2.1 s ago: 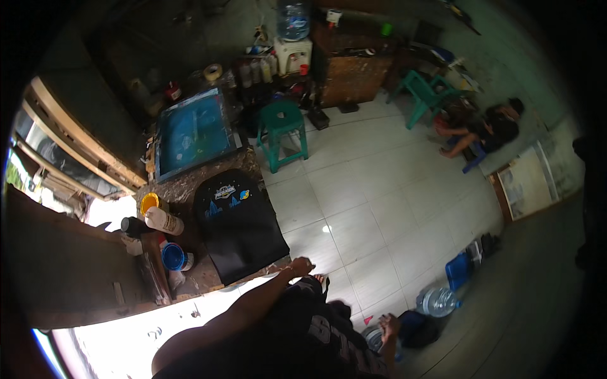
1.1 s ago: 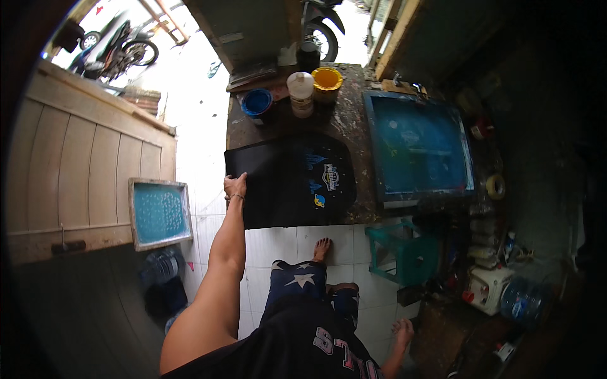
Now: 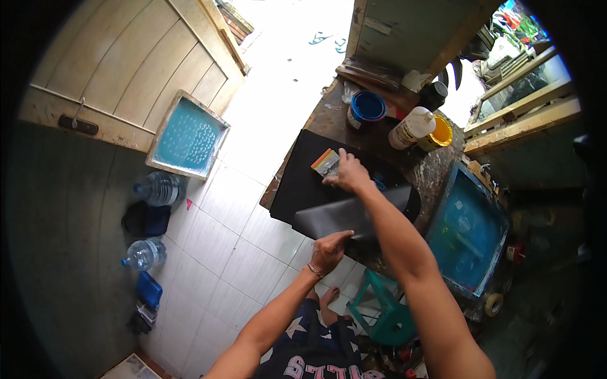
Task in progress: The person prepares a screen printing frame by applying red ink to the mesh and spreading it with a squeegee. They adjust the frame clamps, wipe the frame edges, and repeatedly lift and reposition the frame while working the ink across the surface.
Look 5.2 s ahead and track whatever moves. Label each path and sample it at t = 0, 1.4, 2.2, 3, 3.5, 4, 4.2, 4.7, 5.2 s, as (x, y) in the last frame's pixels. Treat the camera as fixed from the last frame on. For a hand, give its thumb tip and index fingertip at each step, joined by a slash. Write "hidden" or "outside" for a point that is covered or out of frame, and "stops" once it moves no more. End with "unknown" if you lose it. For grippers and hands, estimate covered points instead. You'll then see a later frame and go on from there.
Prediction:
black printed fabric panel: (351, 216) (345, 192) stops
wooden squeegee: (327, 164) (427, 330) (448, 308) (511, 265) (500, 257) (472, 263) stops
green plastic stool: (382, 311) (382, 311) (382, 311) (379, 308) hidden hidden hidden hidden (395, 274)
left hand: (344, 240)/(350, 233) (337, 207)/(322, 186) (442, 291)/(440, 283) (398, 312)/(398, 306) (388, 306)/(388, 299) (384, 291)/(385, 283) (398, 285)/(401, 276) (422, 307)/(423, 297) (411, 289)/(406, 282)
right hand: (327, 182)/(343, 151) (431, 334)/(422, 323) (444, 304)/(435, 295) (509, 276)/(508, 279) (498, 268)/(501, 262) (467, 268)/(470, 257) (465, 262)/(468, 252) (465, 255)/(466, 246) (463, 257)/(465, 248)

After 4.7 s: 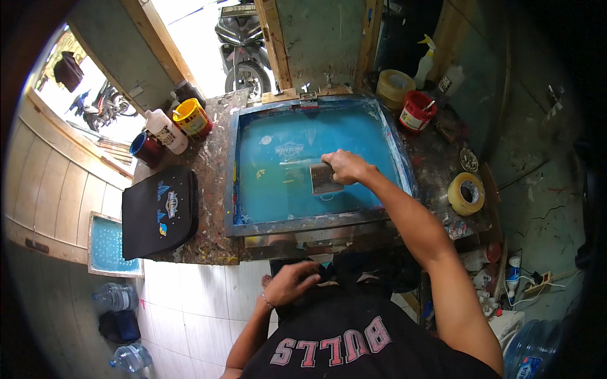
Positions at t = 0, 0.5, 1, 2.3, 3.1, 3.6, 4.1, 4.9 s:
wooden squeegee: (325, 178) (326, 180) (321, 192) (332, 204) stops
red ink tub: (417, 111) (417, 111) (417, 111) (418, 111) (350, 151) (298, 181) (302, 165) (423, 107)
left hand: (318, 278)/(318, 266) (336, 269)/(332, 267) (315, 279)/(310, 275) (291, 237)/(293, 230) (350, 203)/(315, 147) (309, 207)/(269, 165) (315, 203)/(277, 159) (293, 112)/(286, 97)
right hand: (337, 177)/(329, 167) (337, 181)/(331, 170) (331, 196)/(328, 189) (405, 127)/(445, 116) (336, 182)/(384, 139) (318, 166)/(318, 154) (304, 201)/(329, 134) (407, 115)/(437, 110)

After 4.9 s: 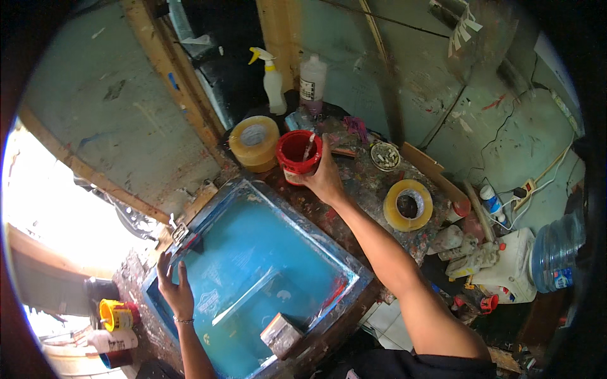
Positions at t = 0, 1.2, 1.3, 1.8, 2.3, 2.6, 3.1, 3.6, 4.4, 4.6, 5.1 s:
pink rag: (356, 127) (388, 110) (380, 142) (346, 186) (355, 128) stops
left hand: (180, 264)/(163, 252) (183, 277)/(179, 270) (177, 259)/(175, 254) (180, 238)/(175, 233) (179, 331)/(171, 326) outside outside outside outside outside (278, 369)/(261, 359)
right hand: (287, 176)/(317, 136) (388, 83)/(386, 86) (372, 118)/(376, 123) (335, 184)/(336, 181) (343, 98)/(346, 87) (192, 201)/(201, 194) (194, 204)/(205, 190) (199, 199)/(211, 184) (199, 195)/(204, 180) (182, 206)/(198, 190) (297, 341)/(295, 322)

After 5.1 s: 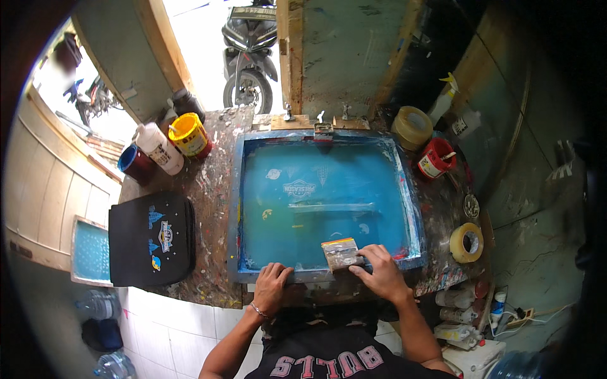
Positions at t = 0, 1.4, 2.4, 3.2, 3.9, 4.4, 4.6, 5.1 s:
wooden squeegee: (342, 254) (338, 241) (359, 236) (364, 239) (363, 238) (355, 228) (358, 225) (362, 230)
right hand: (351, 267)/(359, 253) (356, 245)/(342, 227) (373, 243)/(370, 228) (377, 245)/(374, 230) (375, 244)/(372, 229) (369, 233)/(363, 219) (372, 232)/(367, 215) (376, 238)/(373, 220)

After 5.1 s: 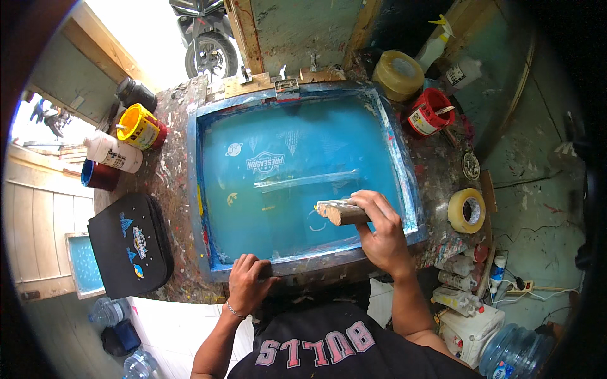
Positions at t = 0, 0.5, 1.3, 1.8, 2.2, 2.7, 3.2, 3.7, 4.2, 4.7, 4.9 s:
wooden squeegee: (341, 212) (345, 211) (343, 212) (344, 212) (346, 209) (324, 213) (295, 263) (309, 270) (317, 260) (352, 228) (363, 215)
blue mesh screen printing frame: (302, 180) (305, 179) (303, 180) (302, 180) (295, 180) (308, 174) (280, 169) (265, 171) (283, 173) (298, 176) (280, 182)
left hand: (274, 280)/(267, 263) (271, 284)/(264, 267) (274, 280)/(267, 265) (274, 279)/(268, 264) (276, 281)/(268, 266) (257, 283)/(251, 268) (228, 274)/(222, 256) (228, 281)/(221, 263) (231, 279)/(228, 262) (269, 275)/(265, 260) (280, 273)/(277, 257)
right hand: (360, 219)/(354, 200) (362, 218)/(357, 199) (361, 219)/(355, 199) (362, 219)/(355, 200) (361, 217)/(356, 199) (338, 226)/(337, 204) (295, 276)/(301, 242) (309, 286)/(314, 250) (320, 275)/(322, 242) (361, 236)/(367, 219) (365, 227)/(373, 208)

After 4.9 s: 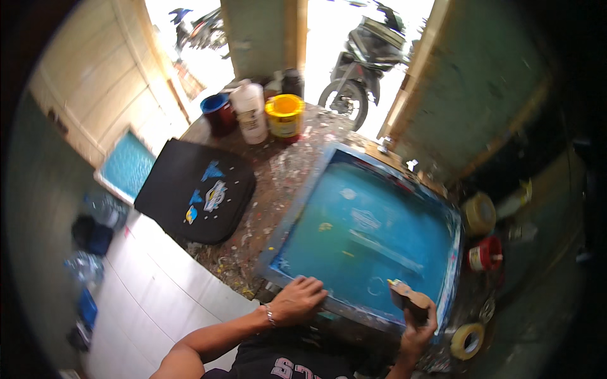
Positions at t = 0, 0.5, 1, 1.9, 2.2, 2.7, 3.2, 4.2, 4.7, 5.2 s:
wooden squeegee: (410, 299) (441, 252) (420, 253) (449, 329) (451, 325) (454, 326) (453, 326) (444, 317) (442, 315) (441, 313)
blue mesh screen printing frame: (368, 242) (352, 238) (350, 239) (381, 248) (384, 249) (382, 249) stops
left hand: (316, 307)/(325, 293) (336, 305)/(334, 303) (338, 307)/(336, 305) (308, 304)/(316, 289) (306, 304)/(315, 288) (307, 304)/(315, 289) (307, 303)/(315, 289) (310, 306)/(317, 291) stops
right hand: (406, 308)/(419, 298) (438, 269)/(458, 251) (416, 269)/(433, 245) (444, 337)/(457, 329) (445, 336)/(457, 329) (448, 335)/(459, 328) (448, 335)/(459, 328) (441, 327)/(452, 319) unknown

